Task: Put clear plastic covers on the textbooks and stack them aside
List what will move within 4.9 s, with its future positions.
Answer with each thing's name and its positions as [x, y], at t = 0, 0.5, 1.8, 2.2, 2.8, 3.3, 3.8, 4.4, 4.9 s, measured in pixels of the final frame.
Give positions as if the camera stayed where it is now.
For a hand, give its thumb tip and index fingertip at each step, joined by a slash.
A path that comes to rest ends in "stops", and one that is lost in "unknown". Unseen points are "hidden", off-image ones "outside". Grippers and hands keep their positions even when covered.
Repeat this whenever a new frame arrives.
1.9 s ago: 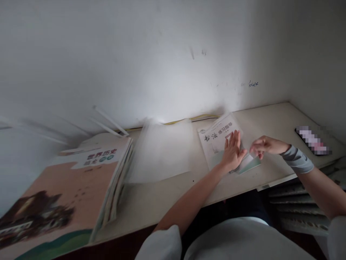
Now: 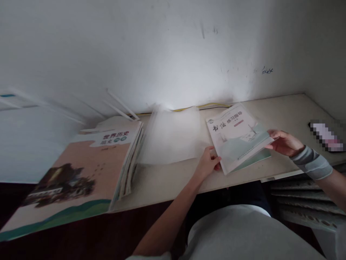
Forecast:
white and green calligraphy workbook: [238, 137] [239, 145] [239, 149] [239, 153] [239, 152] [238, 152] [238, 153] [239, 149] [240, 148]
clear plastic book cover: [238, 137] [239, 145] [239, 149] [239, 153] [239, 152] [238, 152] [238, 153] [238, 150] [240, 150]
left hand: [221, 157]/[215, 148] [220, 147]/[221, 137] [209, 126]/[209, 125] [236, 145]/[233, 134] [231, 145]/[229, 135] [221, 153]/[218, 142] [210, 133]/[205, 134] [204, 124]/[205, 124] [206, 128]/[206, 126]
right hand: [268, 137]/[268, 138] [277, 140]/[277, 132] [260, 125]/[261, 124] [252, 129]/[251, 122] [252, 141]/[254, 129] [259, 157]/[258, 143] [258, 132]/[261, 132] [269, 120]/[270, 118] [271, 125]/[271, 125]

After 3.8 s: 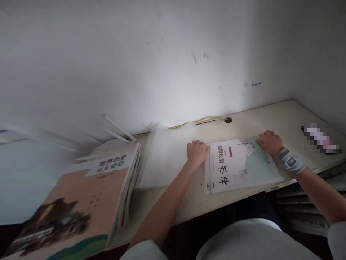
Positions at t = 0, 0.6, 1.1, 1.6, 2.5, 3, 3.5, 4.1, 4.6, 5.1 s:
white and green calligraphy workbook: [240, 163] [240, 160] [240, 160] [240, 159] [241, 163] [243, 166] [261, 145] [271, 115] [271, 116] [271, 119]
clear plastic book cover: [240, 163] [240, 162] [240, 163] [240, 161] [241, 163] [243, 166] [261, 145] [271, 115] [271, 116] [271, 119]
left hand: [210, 147]/[205, 148] [203, 138]/[204, 138] [206, 143]/[206, 140] [218, 140]/[216, 143] [216, 141]/[217, 142] [217, 145]/[214, 146] [235, 129]/[233, 131] [244, 140]/[243, 133] [235, 157]/[235, 147] [201, 179]/[198, 165]
right hand: [257, 140]/[260, 139] [265, 128]/[266, 125] [268, 134]/[267, 133] [257, 131]/[260, 135] [253, 133]/[253, 133] [248, 175]/[241, 157] [268, 161]/[259, 155] [274, 127]/[266, 123] [275, 129]/[268, 122] [210, 160]/[208, 152]

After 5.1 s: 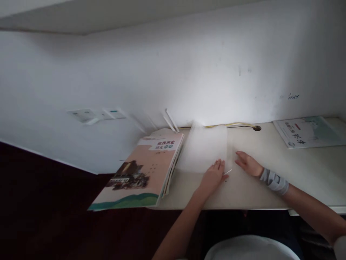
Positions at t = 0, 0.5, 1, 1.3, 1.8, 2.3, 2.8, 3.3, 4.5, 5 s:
pink history textbook: [142, 170] [142, 170] [142, 170] [142, 170] [142, 170] [145, 169] [149, 153] [218, 155] [223, 166] [233, 165]
clear plastic book cover: [204, 149] [217, 167] [233, 175] [244, 171] [252, 168] [254, 164] stops
left hand: [226, 176]/[224, 163] [220, 177]/[222, 167] [192, 189]/[171, 184] [250, 204]/[248, 184] [259, 215]/[253, 186] [172, 176]/[162, 170] [134, 180]/[133, 191] unknown
right hand: [237, 160]/[235, 153] [249, 165]/[249, 155] [282, 186]/[279, 172] [287, 170]/[285, 160] [287, 153]/[287, 146] [288, 152]/[288, 145] [271, 160]/[269, 148] [243, 163]/[243, 151] [231, 191]/[231, 176] [275, 165]/[274, 157]

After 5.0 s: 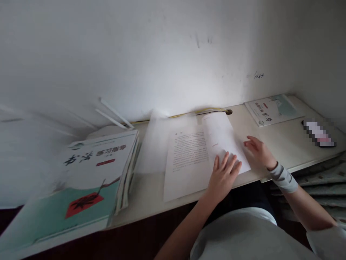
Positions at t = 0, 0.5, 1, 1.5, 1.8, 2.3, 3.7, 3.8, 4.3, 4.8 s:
pink history textbook: [205, 155] [205, 156] [205, 155] [206, 154] [206, 154] [205, 156] [215, 156] stops
clear plastic book cover: [224, 150] [224, 150] [225, 149] [225, 149] [225, 149] [224, 153] [226, 153] [225, 153] [216, 156] [211, 158]
left hand: [235, 174]/[240, 164] [234, 175]/[239, 167] [233, 176]/[239, 167] [233, 175]/[240, 167] [233, 175]/[240, 167] [234, 174]/[240, 168] [246, 175]/[251, 170] [246, 173]/[251, 169] [210, 162]/[212, 152] [168, 168]/[163, 157]
right hand: [246, 146]/[245, 140] [249, 161]/[253, 150] [254, 157]/[252, 157] [255, 156]/[254, 159] [259, 154]/[258, 157] [256, 161]/[255, 161] [251, 162]/[250, 154] [250, 162]/[249, 153] [238, 154]/[236, 144] [216, 158]/[213, 148]

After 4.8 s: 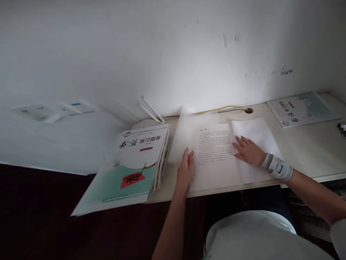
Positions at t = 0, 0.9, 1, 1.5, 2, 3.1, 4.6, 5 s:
pink history textbook: [234, 154] [240, 151] [241, 151] [238, 152] [242, 151] [223, 156] [230, 158] [233, 156]
clear plastic book cover: [230, 154] [235, 152] [235, 152] [234, 152] [237, 152] [221, 151] [227, 159] [230, 158]
left hand: [192, 158]/[188, 149] [195, 158]/[190, 149] [195, 158]/[193, 150] [196, 160]/[197, 153] [197, 159]/[197, 154] [195, 158]/[194, 150] [212, 159]/[215, 155] [227, 146]/[228, 143]
right hand: [235, 155]/[233, 144] [245, 156]/[241, 141] [245, 155]/[242, 140] [251, 167]/[252, 147] [260, 173]/[258, 152] [223, 157]/[220, 140] [244, 134]/[243, 129] [246, 160]/[240, 139]

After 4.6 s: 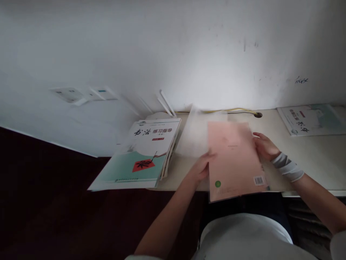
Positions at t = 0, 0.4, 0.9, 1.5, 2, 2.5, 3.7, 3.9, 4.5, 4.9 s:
pink history textbook: [235, 159] [240, 156] [275, 164] [280, 157] [282, 156] [272, 154] [273, 155] [277, 152] [262, 156] [259, 156]
clear plastic book cover: [232, 159] [238, 157] [244, 162] [244, 158] [241, 157] [231, 154] [241, 152] [241, 152] [226, 161] [222, 158]
left hand: [218, 157]/[221, 154] [235, 146]/[236, 143] [288, 164]/[290, 156] [234, 164]/[232, 151] [209, 157]/[202, 147] [199, 156]/[197, 148] [277, 169]/[269, 152] [269, 153]/[271, 155] [230, 155]/[227, 147] [219, 155]/[216, 146]
right hand: [251, 137]/[250, 133] [252, 162]/[248, 141] [306, 145]/[291, 147] [296, 148]/[298, 135] [252, 161]/[252, 149] [246, 155]/[244, 147] [288, 148]/[289, 143] [284, 152]/[272, 142] [237, 152]/[238, 134] [234, 152]/[234, 140]

